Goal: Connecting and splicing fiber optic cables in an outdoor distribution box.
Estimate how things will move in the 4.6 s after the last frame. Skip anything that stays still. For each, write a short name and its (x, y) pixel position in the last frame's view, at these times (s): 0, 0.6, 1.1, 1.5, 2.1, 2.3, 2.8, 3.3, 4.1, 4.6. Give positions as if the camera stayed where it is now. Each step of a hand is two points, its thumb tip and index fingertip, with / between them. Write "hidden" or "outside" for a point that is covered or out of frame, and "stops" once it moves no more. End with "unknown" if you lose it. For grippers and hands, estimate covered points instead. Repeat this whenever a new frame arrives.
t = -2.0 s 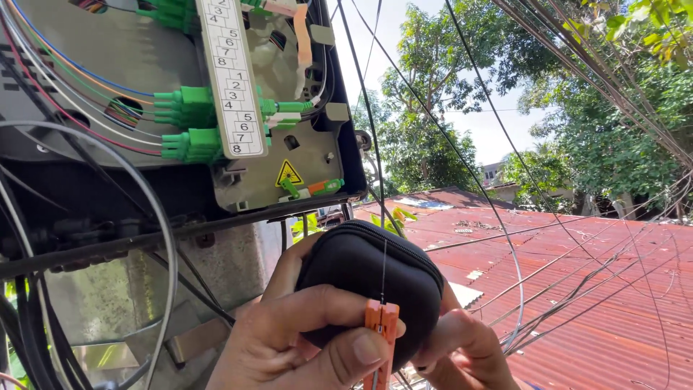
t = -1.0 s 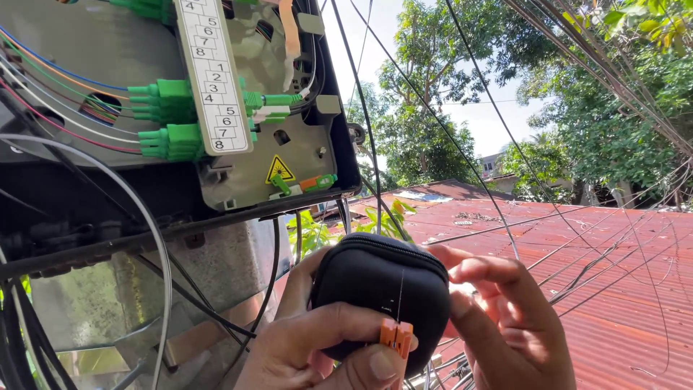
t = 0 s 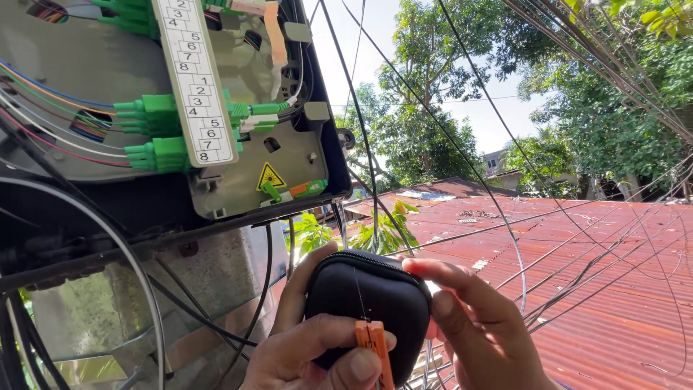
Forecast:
black zippered case: (368, 307) (364, 294) (369, 289) (383, 295) (416, 304) (431, 309) (460, 323) (463, 321) (476, 346) (472, 359)
black fiber cleaver: hidden hidden hidden hidden hidden hidden (461, 285) (461, 294) (482, 305) (526, 309)
orange fiber holder: (375, 352) (340, 323) (345, 322) (392, 339) (440, 360) (450, 370) outside (476, 389) outside hidden
gray fiber drop cable: (134, 263) (125, 257) (140, 247) (172, 254) (248, 344) (238, 339) (219, 329) (205, 321) (214, 294) (202, 285)
left hand: (368, 359)/(377, 338) (330, 332)/(336, 322) (356, 326)/(349, 271) (393, 343)/(393, 322) (444, 368)/(438, 345) (447, 371)/(449, 356) outside/(470, 374) outside/(469, 389) outside outside
right hand: (439, 300)/(417, 273) (420, 363)/(436, 267) (433, 357)/(442, 289) (454, 307)/(444, 275) (447, 305)/(429, 270) (461, 317)/(436, 276) (498, 311)/(456, 279) (511, 332)/(477, 272) (530, 340)/(498, 277) (572, 303)/(522, 270)

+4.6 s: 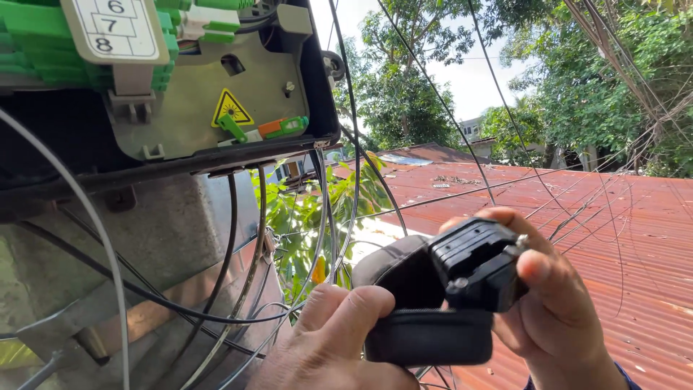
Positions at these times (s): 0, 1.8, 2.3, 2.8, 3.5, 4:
black zippered case: (417, 314) outside outside hidden hidden hidden
black fiber cleaver: (479, 264) outside outside outside (535, 277) (475, 256)
orange fiber holder: hidden hidden hidden hidden (418, 311) (449, 253)
gray fiber drop cable: (97, 227) hidden hidden hidden hidden (167, 192)
right hand: (525, 258)/(480, 224) outside outside outside (568, 256)/(517, 255) (507, 262)/(483, 216)

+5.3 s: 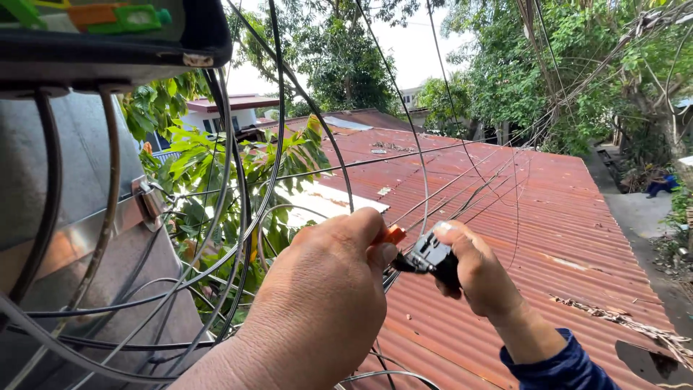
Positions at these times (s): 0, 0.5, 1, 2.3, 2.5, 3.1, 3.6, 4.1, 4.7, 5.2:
black fiber cleaver: (433, 258) (439, 231) (420, 208) (428, 232) (431, 231) (465, 174) (409, 155) (402, 164) (374, 171) (374, 188)
orange fiber holder: (391, 235) (400, 233) (400, 247) (384, 254) (381, 255) (397, 188) (328, 182) (310, 182) (287, 189) (295, 201)
gray fiber drop cable: (76, 361) (94, 360) (168, 297) (163, 297) (163, 297) (145, 274) outside (160, 253) (150, 256) (150, 282)
left hand: (381, 248)/(377, 251) (384, 253)/(386, 239) (398, 255)/(387, 251) (394, 260)/(371, 242) (392, 262)/(365, 227) (423, 276)/(385, 228) (369, 208)/(330, 146) (355, 195)/(332, 166) (330, 194)/(306, 162) (333, 205)/(310, 177)
right hand: (450, 234)/(436, 246) (449, 231)/(435, 224) (419, 242)/(416, 203) (416, 281)/(436, 186) (420, 269)/(436, 192) (448, 193)/(476, 145) (390, 187)/(420, 125) (387, 231)/(426, 121) (354, 236)/(395, 131) (493, 195)/(383, 157)

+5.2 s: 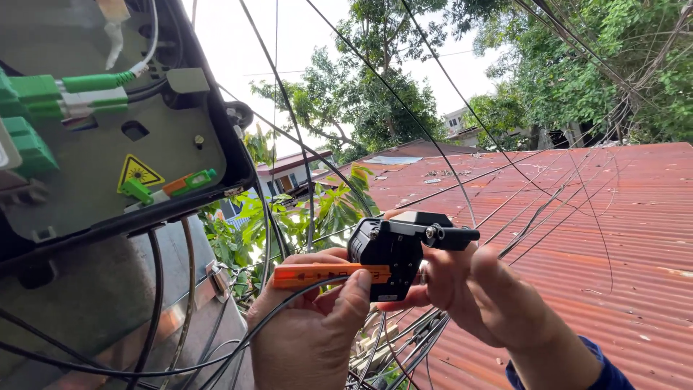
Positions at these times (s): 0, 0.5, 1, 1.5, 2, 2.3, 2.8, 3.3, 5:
black fiber cleaver: (390, 255) (391, 266) (384, 270) (382, 277) (383, 283) (376, 285) (386, 278) (419, 312) hidden
orange fiber holder: (330, 275) (337, 274) (330, 278) (326, 278) (329, 286) (331, 288) (342, 285) (365, 297) hidden
gray fiber drop cable: (233, 358) (188, 346) (184, 350) (183, 339) (183, 346) (183, 331) (196, 322) (209, 277) hidden
left hand: (361, 274)/(340, 252) (368, 277)/(352, 261) (365, 282)/(350, 267) (364, 278)/(344, 267) (367, 293)/(350, 279) (363, 296)/(348, 290) (375, 292)/(359, 287) (390, 309)/(383, 308) unknown
right hand: (483, 250)/(395, 226) (423, 287)/(384, 225) (400, 313)/(383, 231) (392, 318)/(395, 238) (385, 332)/(397, 250) (400, 337)/(391, 250) (484, 264)/(418, 237) (484, 265)/(391, 278) outside

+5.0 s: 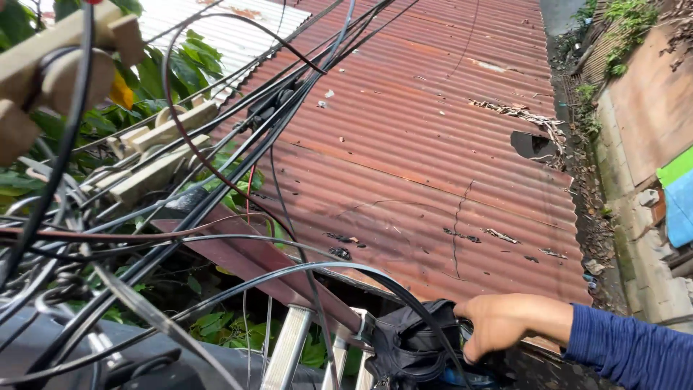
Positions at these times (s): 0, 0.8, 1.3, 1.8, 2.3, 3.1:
orange fiber holder: hidden hidden hidden (44, 12) (48, 49) hidden
right hand: (472, 359)/(457, 322) (466, 355)/(442, 305) (452, 338)/(444, 322) (515, 319)/(504, 300) (678, 119)/(662, 94) outside

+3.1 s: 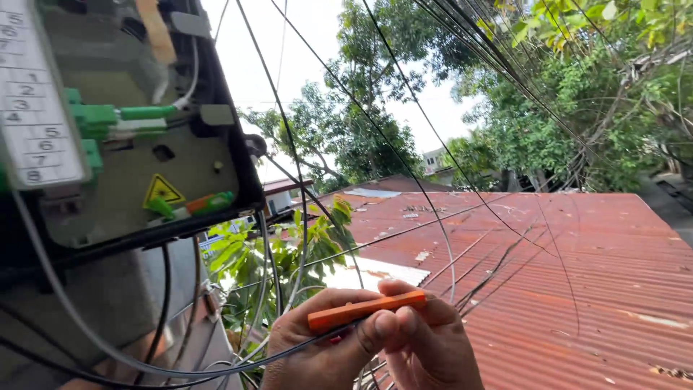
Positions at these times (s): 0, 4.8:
right hand: (405, 316)/(386, 292) outside

